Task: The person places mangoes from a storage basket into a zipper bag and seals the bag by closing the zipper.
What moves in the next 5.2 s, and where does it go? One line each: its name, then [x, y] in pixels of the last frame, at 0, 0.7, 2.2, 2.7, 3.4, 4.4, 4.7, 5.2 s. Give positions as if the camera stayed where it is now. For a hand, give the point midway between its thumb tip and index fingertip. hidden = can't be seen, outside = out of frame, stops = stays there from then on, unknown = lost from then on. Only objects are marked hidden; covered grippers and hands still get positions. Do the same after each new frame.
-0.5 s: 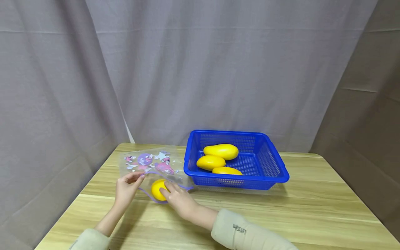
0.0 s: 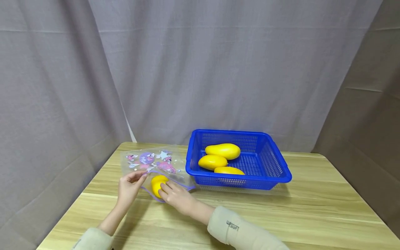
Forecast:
yellow mango: [161, 186] [156, 178] [156, 174] stops
left hand: [154, 173] [155, 171] [157, 166] stops
right hand: [171, 191] [166, 183] [166, 183] [170, 185] [182, 188] [194, 186] [198, 181] [206, 176]

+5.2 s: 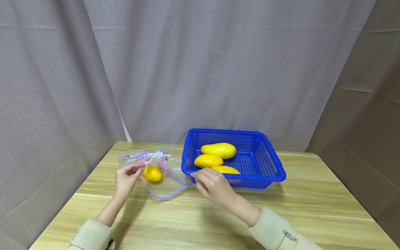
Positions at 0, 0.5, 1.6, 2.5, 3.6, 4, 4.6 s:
right hand: [201, 176] [219, 166] [236, 158] [235, 159] [234, 163] stops

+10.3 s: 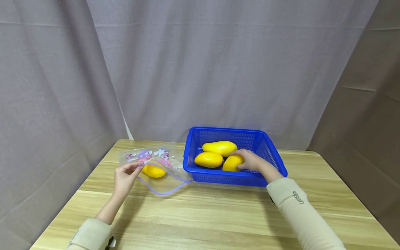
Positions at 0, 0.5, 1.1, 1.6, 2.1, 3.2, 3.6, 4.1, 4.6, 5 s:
yellow mango: [234, 165] [233, 165] [233, 163] [235, 160] [235, 159] [232, 158] [229, 159] [225, 160] [221, 161] [219, 160]
right hand: [239, 160] [239, 162] [240, 161] [242, 158] [242, 156] [239, 157] [237, 157] [234, 159] [230, 160] [229, 160]

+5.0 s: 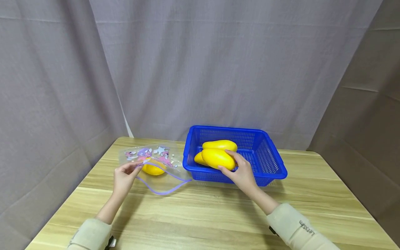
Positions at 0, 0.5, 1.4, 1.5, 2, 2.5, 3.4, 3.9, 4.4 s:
yellow mango: [219, 159] [215, 162] [206, 167] [205, 168] [198, 172] [194, 177] [186, 187] [182, 190] [181, 191]
right hand: [228, 159] [225, 162] [216, 168] [215, 168] [209, 172] [205, 177] [196, 186] [191, 188] [189, 189]

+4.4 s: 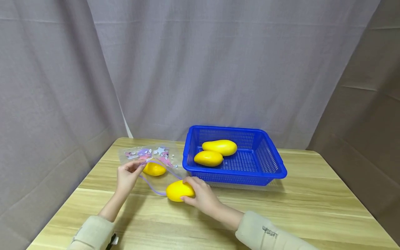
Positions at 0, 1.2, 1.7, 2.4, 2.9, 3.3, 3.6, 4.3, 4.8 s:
yellow mango: [181, 191] [177, 192] [173, 190] [166, 190] [164, 188] [162, 185] [162, 183] [161, 176] [163, 173]
right hand: [189, 189] [185, 190] [185, 191] [173, 195] [170, 192] [168, 189] [170, 187] [166, 183] [165, 183]

